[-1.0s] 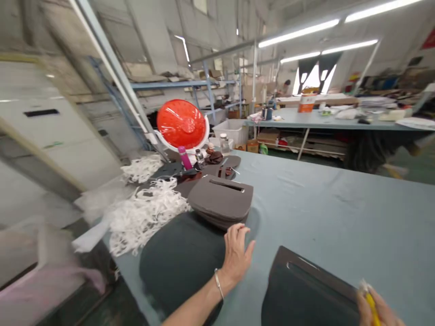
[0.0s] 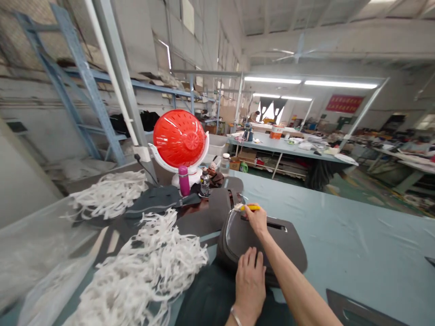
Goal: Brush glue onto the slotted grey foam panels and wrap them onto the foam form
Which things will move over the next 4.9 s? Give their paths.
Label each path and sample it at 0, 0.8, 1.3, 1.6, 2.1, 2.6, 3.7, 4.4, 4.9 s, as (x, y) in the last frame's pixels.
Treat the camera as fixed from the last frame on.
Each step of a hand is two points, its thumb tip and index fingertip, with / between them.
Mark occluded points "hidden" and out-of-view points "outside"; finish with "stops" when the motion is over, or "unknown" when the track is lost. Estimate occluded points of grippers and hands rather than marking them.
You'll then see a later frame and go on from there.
yellow-handled glue brush: (248, 207) (292, 269) (331, 271) (261, 225) (264, 218) (330, 252) (312, 254) outside outside
slotted grey foam panel: (266, 242) (266, 242) (266, 242) (266, 242) (266, 242) (266, 242) (287, 232) outside outside
left hand: (260, 267)/(264, 252) (247, 236)/(252, 234) (254, 247)/(254, 239) (254, 249)/(254, 240) (254, 249)/(255, 240) (294, 241)/(294, 244) (300, 233)/(300, 228) outside outside
right hand: (248, 204)/(247, 205) (294, 265)/(289, 267) (332, 266)/(329, 270) (267, 225)/(263, 225) (265, 215)/(262, 217) (322, 248)/(315, 242) (302, 252)/(299, 251) outside outside

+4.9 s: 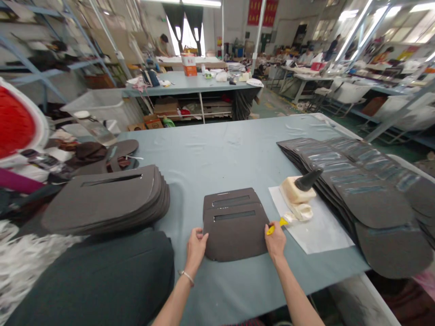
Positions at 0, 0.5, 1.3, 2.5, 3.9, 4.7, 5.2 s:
yellow-handled glue brush: (279, 225) (277, 224) (275, 221) (267, 218) (277, 227) (275, 221) (269, 207)
slotted grey foam panel: (235, 232) (237, 231) (235, 230) (234, 219) stops
dark green fabric sheet: (95, 283) (95, 283) (95, 283) (84, 304) (243, 250) stops
left hand: (208, 233)/(203, 230) (208, 234)/(208, 226) (206, 236)/(204, 228) (142, 260)/(124, 251) (207, 248)/(203, 241) (211, 251)/(212, 247) (210, 228)/(202, 222)
right hand: (268, 224)/(270, 225) (267, 224)/(270, 224) (267, 222)/(268, 222) (255, 224)/(258, 218) (268, 233)/(268, 230) (264, 228)/(268, 224) (260, 215)/(263, 209)

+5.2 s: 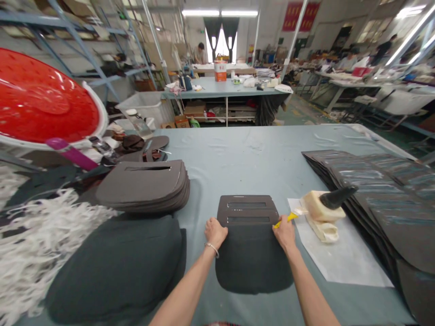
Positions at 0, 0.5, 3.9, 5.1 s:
yellow-handled glue brush: (287, 219) (279, 203) (187, 187) (82, 172)
dark green fabric sheet: (253, 258) (247, 234) (221, 200) (221, 200)
left hand: (224, 227)/(216, 220) (222, 213)/(219, 206) (156, 245)/(160, 230) (116, 210)/(111, 197)
right hand: (276, 225)/(280, 219) (270, 209)/(271, 207) (180, 187)/(192, 185) (77, 167)/(87, 169)

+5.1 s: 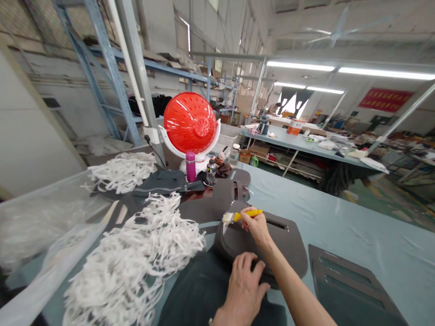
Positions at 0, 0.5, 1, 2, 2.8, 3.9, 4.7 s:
yellow-handled glue brush: (241, 216) (317, 230) (283, 272) (306, 235) (344, 262) (328, 259) (334, 268)
left hand: (266, 287)/(266, 265) (267, 283)/(270, 265) (247, 233)/(248, 229) (255, 243)/(257, 236) outside (300, 238)/(290, 241) (297, 246)/(292, 248)
right hand: (243, 211)/(243, 212) (314, 228)/(310, 229) (288, 271)/(283, 273) (299, 229)/(296, 229) (336, 254)/(329, 252) (310, 261)/(311, 256) (316, 270)/(316, 260)

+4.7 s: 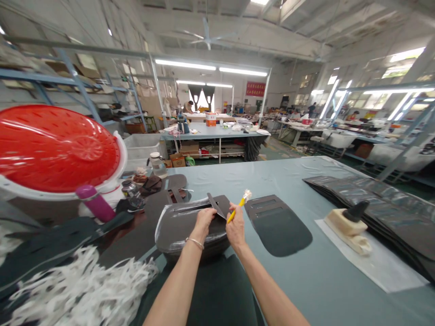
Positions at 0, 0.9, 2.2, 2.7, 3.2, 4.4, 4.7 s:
yellow-handled glue brush: (238, 207) (304, 220) (308, 208) stops
slotted grey foam panel: (192, 225) (272, 230) (285, 235) stops
left hand: (218, 209)/(217, 213) (263, 218)/(260, 214) (267, 235)/(263, 235) (267, 233)/(264, 231) (265, 233)/(262, 231) (265, 233)/(263, 231) (266, 231)/(266, 231)
right hand: (231, 216)/(229, 209) (298, 220)/(300, 218) (300, 214)/(301, 211) stops

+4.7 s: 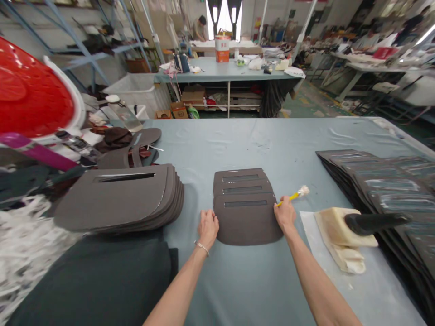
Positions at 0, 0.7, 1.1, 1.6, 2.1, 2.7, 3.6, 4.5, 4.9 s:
yellow-handled glue brush: (292, 197) (197, 245) (203, 248) (285, 227) (302, 226) (183, 190) (62, 170) outside (61, 212)
slotted grey foam panel: (247, 218) (245, 202) stops
dark green fabric sheet: (92, 281) (100, 304) (146, 292) (238, 243) (251, 239) (217, 231) stops
left hand: (215, 217)/(215, 217) (143, 289)/(147, 284) (87, 310)/(69, 314) (208, 240)/(200, 227) (223, 229)/(217, 219) (89, 228)/(78, 215) (87, 228)/(86, 210) outside/(31, 200) (39, 222)/(53, 209)
right hand: (277, 204)/(281, 200) (179, 269)/(191, 256) (182, 267)/(191, 260) (269, 232)/(271, 229) (284, 228)/(288, 226) (169, 194)/(185, 183) (55, 166)/(74, 167) outside (48, 213)/(68, 209)

